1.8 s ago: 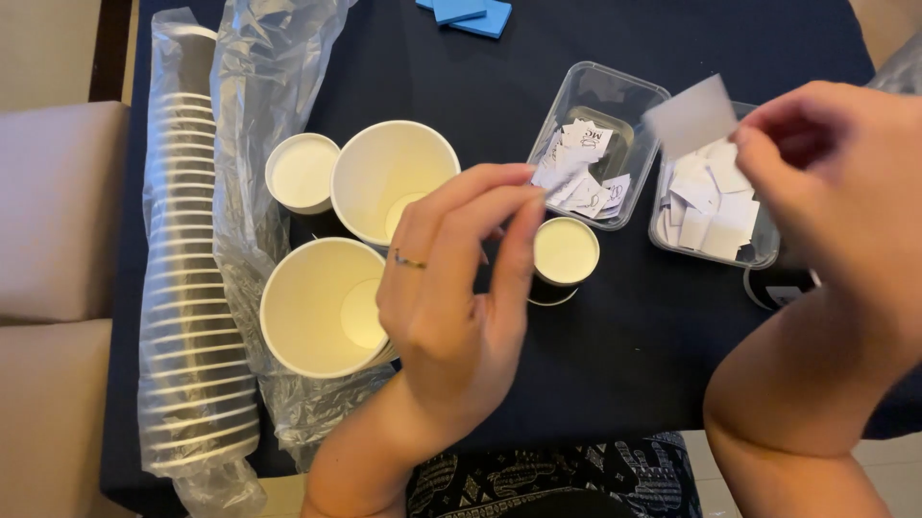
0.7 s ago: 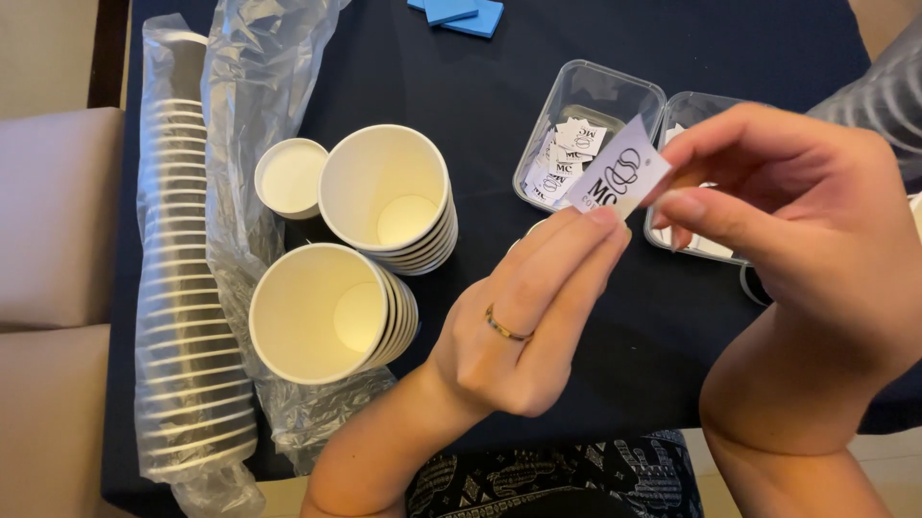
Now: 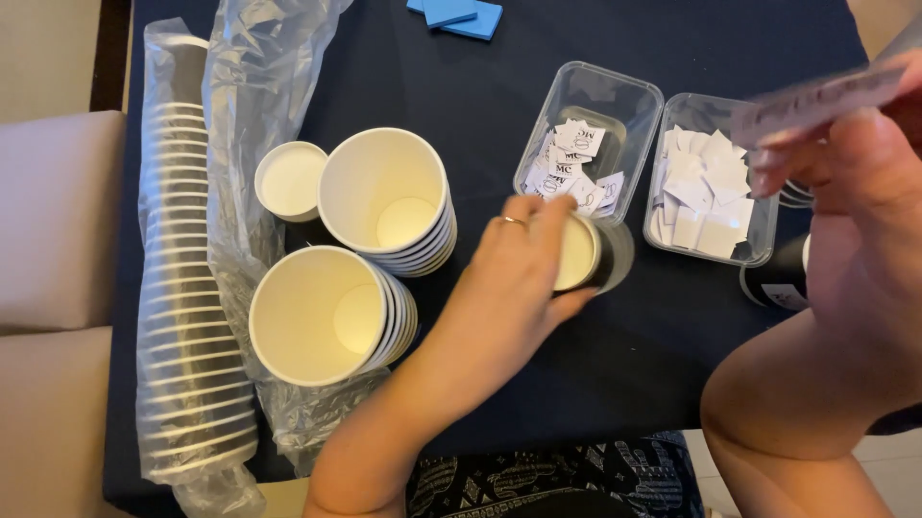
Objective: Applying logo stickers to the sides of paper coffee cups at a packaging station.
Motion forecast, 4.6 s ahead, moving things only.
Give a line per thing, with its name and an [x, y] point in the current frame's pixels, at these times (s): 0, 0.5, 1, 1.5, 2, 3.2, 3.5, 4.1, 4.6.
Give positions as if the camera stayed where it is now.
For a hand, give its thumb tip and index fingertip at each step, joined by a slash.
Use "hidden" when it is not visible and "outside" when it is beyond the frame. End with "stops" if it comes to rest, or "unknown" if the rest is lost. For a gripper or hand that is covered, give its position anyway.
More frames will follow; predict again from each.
black paper cup: [579, 253] [667, 161] [648, 161] [601, 197] [626, 213] [603, 205] [590, 197] [599, 205] [663, 187]
white MC Coffee logo sticker: [821, 105] [845, 73] [883, 20] [811, 258] [656, 269] [608, 210] [597, 201] [602, 206] [632, 265]
left hand: [584, 299]/[573, 207] [603, 261]/[533, 166] [636, 263]/[577, 153] [613, 280]/[591, 166] [659, 338]/[611, 159] [546, 185]/[589, 147] [525, 183]/[575, 167] [522, 185]/[587, 157] [595, 231]/[574, 141]
right hand: [854, 122]/[848, 94] [677, 267]/[693, 106] [649, 215]/[706, 89] [887, 223]/[822, 210] [705, 229]/[723, 240] [598, 228]/[711, 204] [584, 232]/[684, 197] [638, 122]/[729, 145] [635, 239]/[745, 30]

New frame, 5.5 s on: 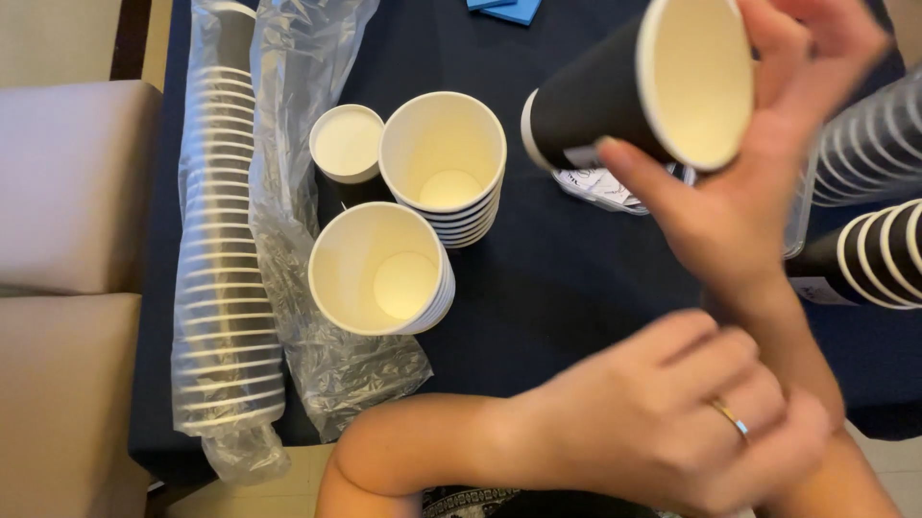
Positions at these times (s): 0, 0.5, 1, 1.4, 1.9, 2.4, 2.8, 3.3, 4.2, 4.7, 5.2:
black paper cup: [641, 94] [518, 147] stops
black paper cup: [349, 154] [349, 154] [349, 154] [354, 161] [343, 80] [308, 124] [340, 155] [408, 174] [571, 219] [588, 194] [588, 194]
stack of black paper cups: [351, 193] [351, 193] [351, 193] [351, 193] [351, 193] [326, 176] [343, 194] [393, 210] [535, 254] [557, 198] [557, 198]
left hand: [799, 400]/[788, 411] [772, 445]/[802, 437] [747, 445]/[747, 486] [716, 470]/[782, 465] [765, 474]/[776, 471] [723, 464]/[769, 484] [713, 472]/[756, 436] [665, 412]/[687, 454] [780, 517]/outside [743, 439]/[748, 490] [700, 294]/[703, 229]
right hand: [596, 141]/[722, 15] [499, 182]/[517, 97] [383, 115]/[368, 39] [369, 200]/[355, 125] [339, 112]/[387, 39] [346, 156]/[281, 73] [373, 180]/[329, 109] unknown

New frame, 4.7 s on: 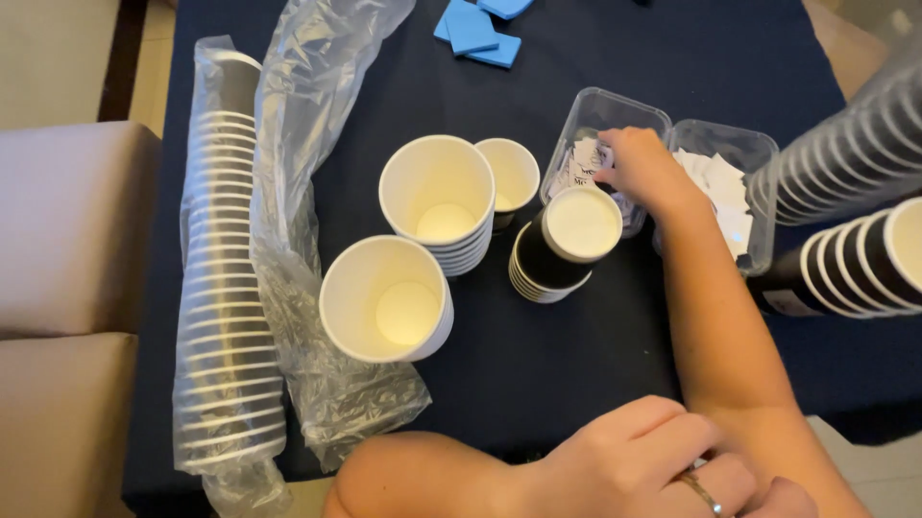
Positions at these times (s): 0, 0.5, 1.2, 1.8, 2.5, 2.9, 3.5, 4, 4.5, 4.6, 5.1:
white MC Coffee logo sticker: hidden [657, 111] [627, 280] [613, 272] [613, 273] [613, 272] [614, 272] [614, 272] [614, 269] [616, 266] [639, 236]
left hand: [736, 443]/[745, 492] [688, 312]/[686, 253] [649, 286]/[625, 205] [653, 299]/[644, 256] [655, 300]/[641, 251] [657, 297]/[644, 251] [656, 300]/[640, 251] [656, 300]/[642, 250] [657, 297]/[643, 249] [658, 294]/[644, 245] [699, 293]/[664, 236]
right hand: [602, 178]/[601, 136] [649, 165]/[671, 76] [685, 280]/[679, 256] [682, 299]/[656, 294] [695, 309]/[662, 301] [700, 310]/[661, 299] [698, 311]/[659, 300] [703, 310]/[663, 299] [699, 305]/[663, 294] [698, 301]/[667, 291] [688, 291]/[674, 277]

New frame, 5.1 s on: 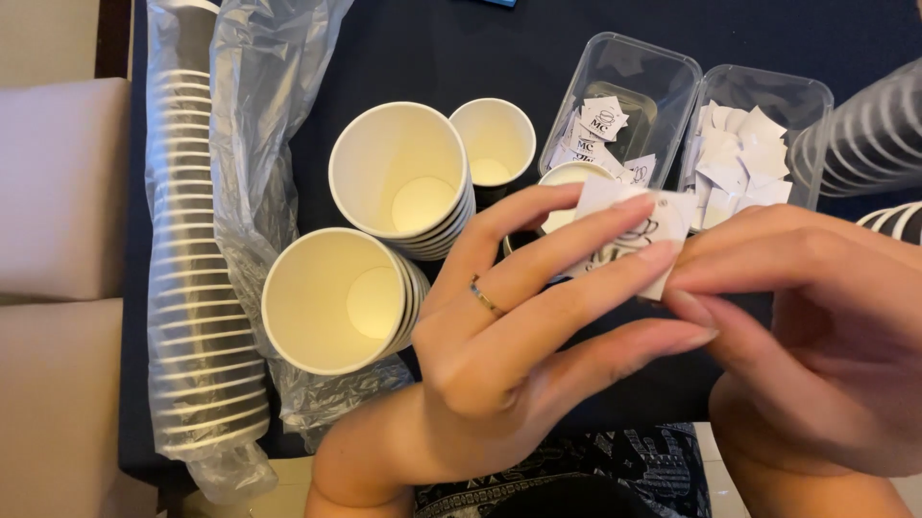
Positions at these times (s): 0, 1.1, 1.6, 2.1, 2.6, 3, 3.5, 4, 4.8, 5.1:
black paper cup: [568, 190] [568, 190] [568, 190] [568, 190] [618, 201] [724, 193] [785, 161] [593, 310] [588, 217] [537, 138]
stack of black paper cups: [521, 240] [521, 240] [521, 240] [521, 240] [521, 240] [625, 275] [607, 248] hidden hidden [584, 279]
white MC Coffee logo sticker: [631, 237] [686, 226] [700, 229] [734, 25] outside outside outside outside outside outside
left hand: [701, 318]/[657, 249] [633, 266]/[625, 257] [667, 308]/[661, 275] [609, 321]/[514, 258] [662, 284]/[542, 148] [675, 292]/[622, 124] [645, 284]/[616, 133] [638, 289]/[600, 143] [612, 376]/[640, 179] [600, 222]/[533, 114]
right hand: [691, 306]/[675, 287] [796, 151]/[777, 163] [874, 223]/[746, 244] [694, 222]/[766, 87] [590, 246]/[721, 36] [695, 239]/[789, 128] [831, 225]/[884, 51] [714, 212]/[743, 47] [743, 289]/[848, 63] [910, 170]/[812, 180]

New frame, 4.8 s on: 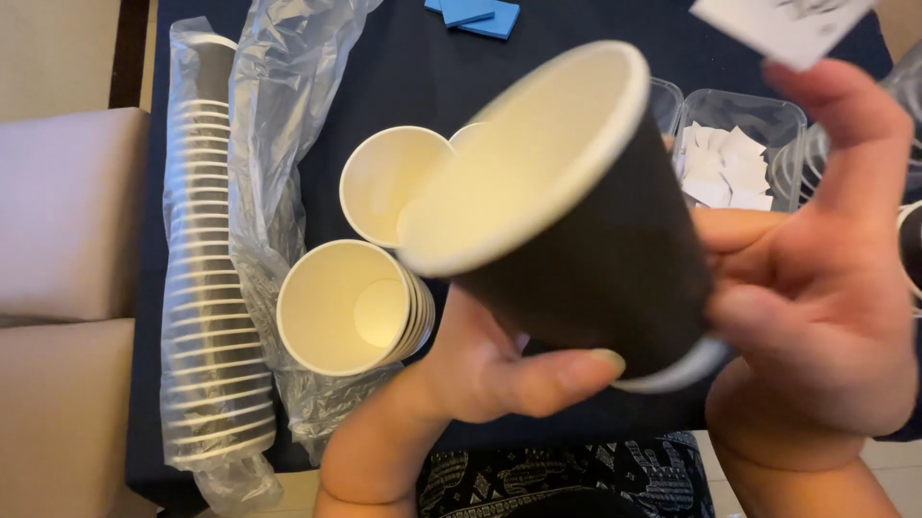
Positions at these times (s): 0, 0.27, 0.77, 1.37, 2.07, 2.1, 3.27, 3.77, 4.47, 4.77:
black paper cup: [576, 223] [533, 157] [622, 222] [627, 229] [625, 222] [625, 222] [655, 192] [540, 103] [491, 155] [491, 155]
white MC Coffee logo sticker: [785, 20] [868, 28] [650, 276] [653, 279] [633, 250] [632, 250] hidden hidden hidden hidden
left hand: [601, 362]/[624, 192] [591, 231]/[529, 136] [579, 233]/[574, 142] [646, 275]/[606, 154] [573, 216]/[573, 143] [575, 218]/[572, 141] [595, 287]/[547, 120] [495, 400]/[435, 259] [546, 357]/[504, 244] [559, 350]/[521, 247]
right hand: [717, 286]/[797, 92] [863, 182]/[782, 192] [710, 263]/[713, 270] [701, 276]/[707, 275] [629, 273]/[703, 258] [634, 254]/[704, 257] [650, 279]/[738, 58] [530, 168]/[598, 20] [633, 133]/[641, 113] [596, 164]/[616, 151]

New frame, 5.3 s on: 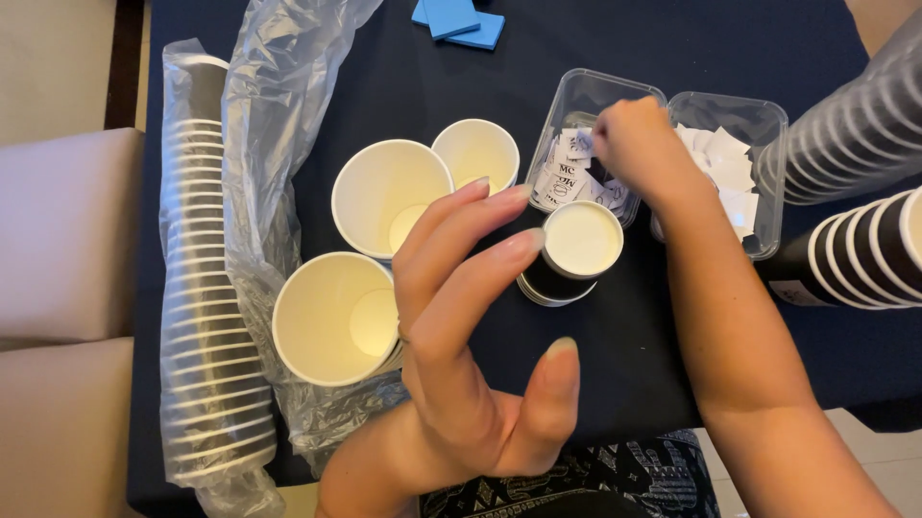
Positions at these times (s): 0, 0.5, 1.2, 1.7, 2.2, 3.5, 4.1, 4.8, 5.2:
black paper cup: [576, 248] [576, 248] [576, 248] [576, 248] [576, 248] [576, 248] [576, 246] [575, 244] [697, 209]
stack of black paper cups: [558, 278] [558, 278] [558, 278] [558, 278] [558, 278] [558, 278] [558, 278] [558, 278] [606, 285]
white MC Coffee logo sticker: [579, 144] [579, 189] [564, 248] [562, 249] [566, 250] [614, 266] [633, 241] [526, 107] hidden
left hand: [552, 348]/[520, 252] [576, 275]/[583, 198] [588, 293]/[555, 247] [587, 304]/[554, 250] [590, 307]/[558, 248] [535, 274]/[535, 255] [626, 290]/[601, 264] [600, 305]/[579, 272] [654, 295]/[599, 144]
right hand: [607, 137]/[600, 149] [622, 183]/[620, 167] [629, 286]/[622, 272] [636, 291]/[627, 281] [641, 297]/[633, 286] [766, 145]/[763, 144] [672, 236]/[651, 242] [580, 238]/[553, 115] [666, 212]/[732, 158]

